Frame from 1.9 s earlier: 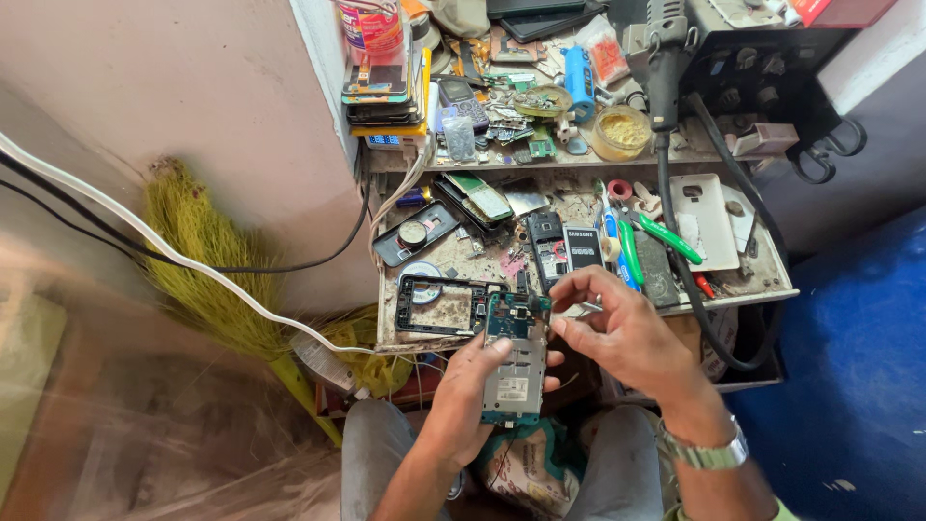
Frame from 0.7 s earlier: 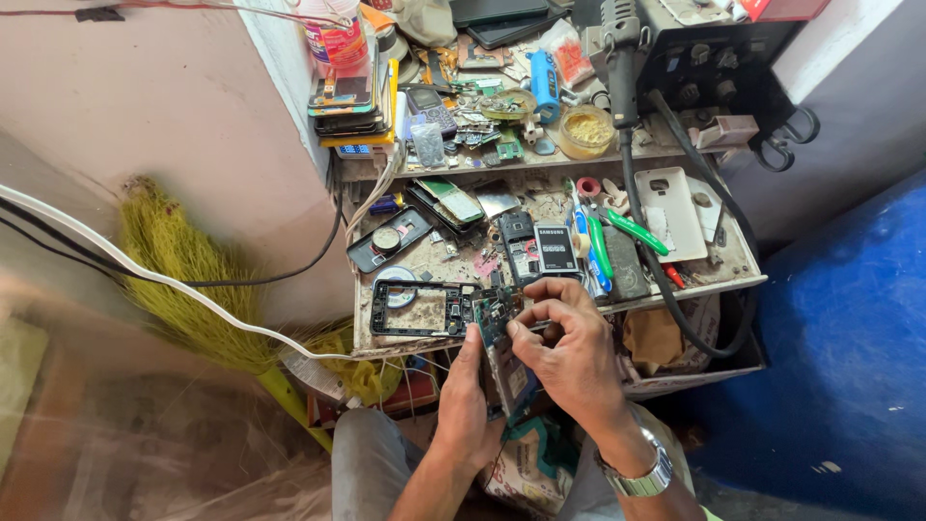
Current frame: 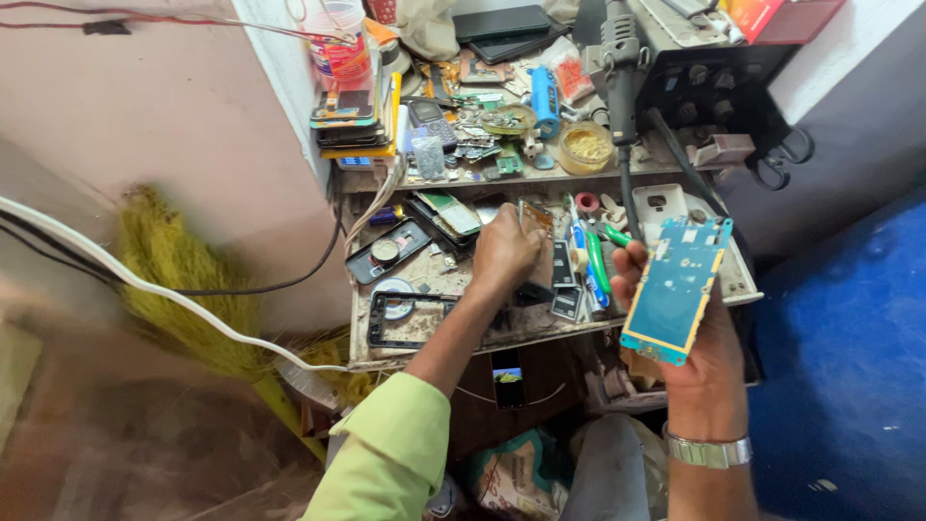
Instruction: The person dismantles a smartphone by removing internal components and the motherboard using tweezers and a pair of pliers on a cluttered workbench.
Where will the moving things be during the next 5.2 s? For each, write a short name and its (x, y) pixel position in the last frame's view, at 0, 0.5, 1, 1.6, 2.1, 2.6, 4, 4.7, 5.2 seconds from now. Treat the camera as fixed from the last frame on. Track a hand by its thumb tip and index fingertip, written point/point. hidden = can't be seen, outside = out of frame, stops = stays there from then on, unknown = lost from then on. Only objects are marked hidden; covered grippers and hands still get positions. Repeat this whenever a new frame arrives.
teal phone motherboard: (676, 287) (636, 318) (575, 372) (568, 332) (538, 255) stops
black phone midframe: (412, 320) (412, 320) (412, 320) (412, 320) (410, 312) (429, 322) (416, 381) (428, 382) (437, 367)
left hand: (542, 230)/(520, 222) (434, 282)/(418, 255) (385, 332)/(367, 328) (422, 361)/(413, 332) (393, 367)/(406, 325) (418, 368)/(422, 334) (396, 364)/(395, 356) (403, 366)/(402, 355) (417, 353)/(419, 348)
right hand: (712, 259)/(663, 245) (665, 293)/(628, 280) (602, 366)/(598, 345) (593, 308)/(592, 287) (543, 238)/(564, 210) (496, 321)/(483, 302) (674, 293)/(672, 281) (616, 261)/(616, 250) (565, 234)/(585, 230)

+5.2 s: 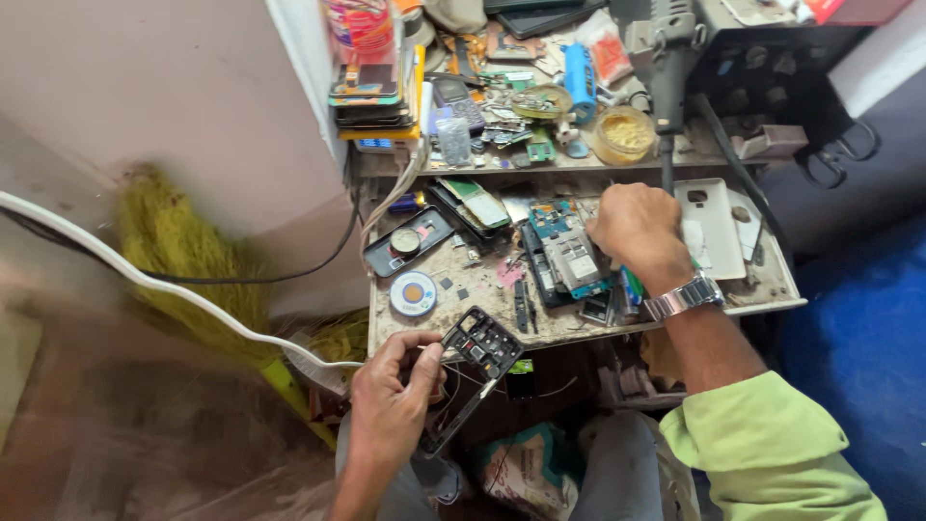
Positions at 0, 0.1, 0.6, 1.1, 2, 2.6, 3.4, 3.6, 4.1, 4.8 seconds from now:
black phone midframe: (466, 373) (467, 376) (464, 372) (473, 367) (482, 352) (485, 353) (488, 359) (488, 361) (487, 366) (495, 386)
metal tweezers: hidden hidden (633, 198) (713, 176) (516, 374) (516, 378) (516, 382) (512, 382) (522, 362) (543, 311)
left hand: (436, 349)/(438, 342) (438, 349)/(439, 342) (436, 349)/(437, 341) (440, 344)/(441, 333) (450, 344)/(452, 318) (453, 345)/(454, 319) (457, 347)/(453, 321) (457, 349)/(451, 324) (456, 351)/(450, 324) (467, 359)/(465, 352)
right hand: (593, 224)/(614, 221) (593, 225)/(615, 217) (651, 167)/(657, 175) (763, 152)/(739, 161) (503, 379)/(513, 361) (500, 379)/(511, 369) (503, 384)/(516, 371) (498, 382)/(510, 373) (520, 371)/(532, 360) (557, 313)/(562, 301)

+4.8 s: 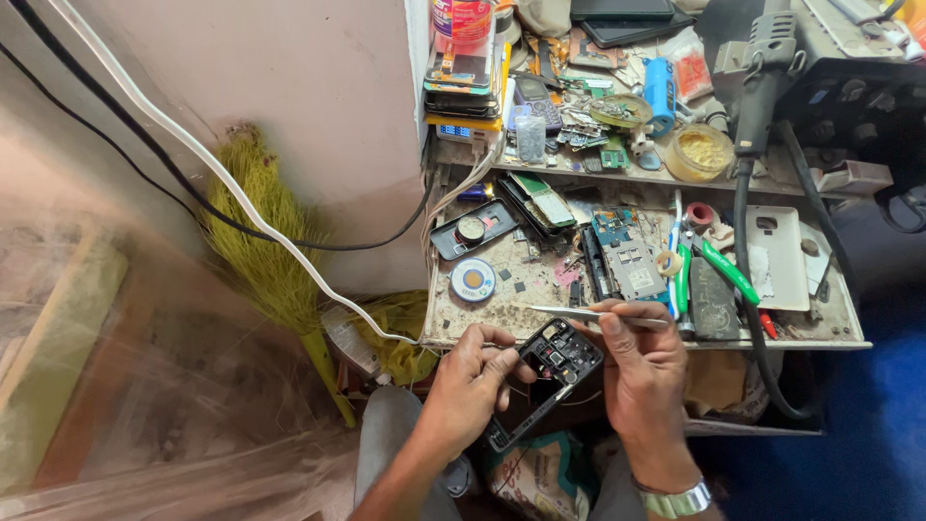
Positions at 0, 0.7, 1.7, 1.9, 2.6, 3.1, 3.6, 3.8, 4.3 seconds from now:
black phone midframe: (538, 382) (538, 380) (524, 431) (524, 431) (522, 432) (521, 433) (517, 428) (523, 431) (520, 423)
metal tweezers: (596, 316) (595, 332) (619, 361) (617, 362) (617, 365) (615, 367) (654, 363) (595, 394) (593, 392)
left hand: (512, 352)/(509, 346) (525, 341)/(502, 346) (543, 412)/(549, 364) (540, 414)/(542, 376) (533, 416)/(537, 383) (522, 418)/(525, 399) (514, 419)/(523, 398) (513, 420)/(525, 392) (512, 414)/(520, 385)
right hand: (611, 319)/(617, 309) (595, 340)/(609, 328) (641, 359)/(643, 348) (638, 361)/(640, 350) (637, 364)/(642, 356) (635, 367)/(638, 359) (660, 348)/(645, 349) (556, 415)/(559, 385) (550, 406)/(546, 383)

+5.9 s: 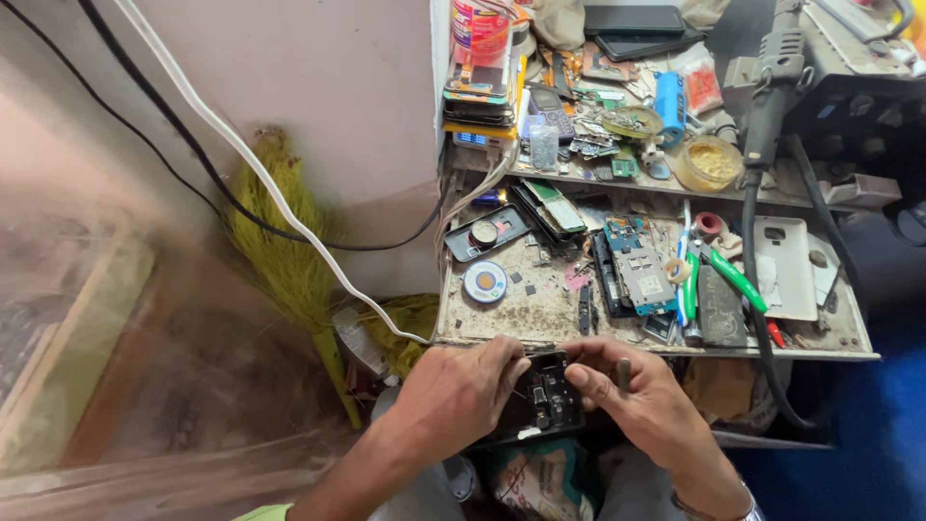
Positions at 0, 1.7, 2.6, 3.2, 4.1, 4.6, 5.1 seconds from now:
black phone midframe: (524, 395) (747, 422) (511, 330) stops
metal tweezers: (624, 376) hidden (629, 323) (596, 273) (591, 282) stops
left hand: (526, 366)/(509, 360) (743, 428)/(755, 420) (504, 310)/(512, 315) (507, 303)/(513, 301) stops
right hand: (575, 373)/(559, 354) (800, 429)/(798, 420) (660, 264)/(614, 274) (580, 286)/(579, 274) (570, 294)/(573, 284) stops

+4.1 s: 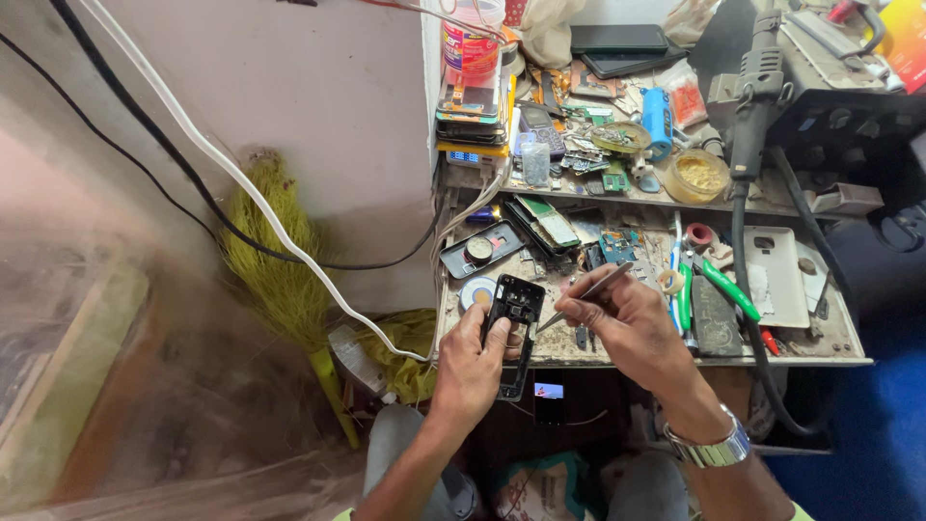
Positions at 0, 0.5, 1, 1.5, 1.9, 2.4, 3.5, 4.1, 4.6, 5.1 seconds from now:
metal tweezers: (586, 295) (582, 294) (583, 294) (579, 299) (586, 301) (582, 312) (543, 340) (568, 356) (597, 329) (608, 318)
left hand: (506, 318)/(506, 319) (506, 319)/(507, 319) (504, 320)/(505, 321) (506, 319)/(507, 320) (506, 320)/(507, 319) (506, 320)/(505, 318) (501, 319)/(494, 307) (495, 316)/(493, 300) (502, 320)/(507, 314) (507, 324)/(504, 325)
right hand: (566, 307)/(568, 298) (561, 305)/(568, 297) (565, 308)/(568, 297) (563, 311)/(570, 303) (569, 316)/(574, 302) (565, 324)/(574, 311) (537, 346)/(543, 332) (556, 370)/(565, 362) (575, 334)/(577, 333) (605, 310)/(573, 327)

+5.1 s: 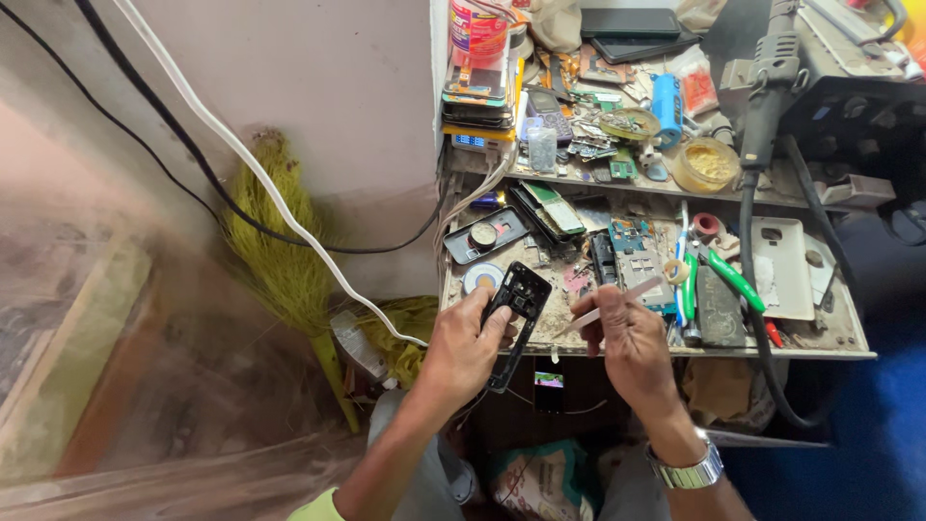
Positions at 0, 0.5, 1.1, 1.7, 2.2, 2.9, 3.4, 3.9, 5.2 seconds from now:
black phone midframe: (509, 324) (512, 325) (511, 324) (518, 329) (518, 294) (540, 321) (549, 319) (537, 320) (531, 317)
metal tweezers: (611, 305) (586, 304) (582, 305) (583, 279) (606, 272) (583, 255) (573, 246) (567, 250) (573, 256)
left hand: (508, 309)/(505, 311) (507, 309)/(501, 305) (506, 307)/(504, 306) (519, 311)/(525, 316) (498, 301)/(496, 281) (523, 348)/(539, 348) (554, 369)/(562, 363) (525, 360)/(535, 353) (494, 338)/(511, 352)
right hand: (607, 297)/(575, 314) (573, 302)/(564, 300) (562, 306)/(561, 302) (563, 290)/(556, 288) (573, 278)/(569, 279) (558, 270)/(554, 272) (548, 264)/(543, 263) (545, 268)/(547, 265) (553, 272)/(558, 266)

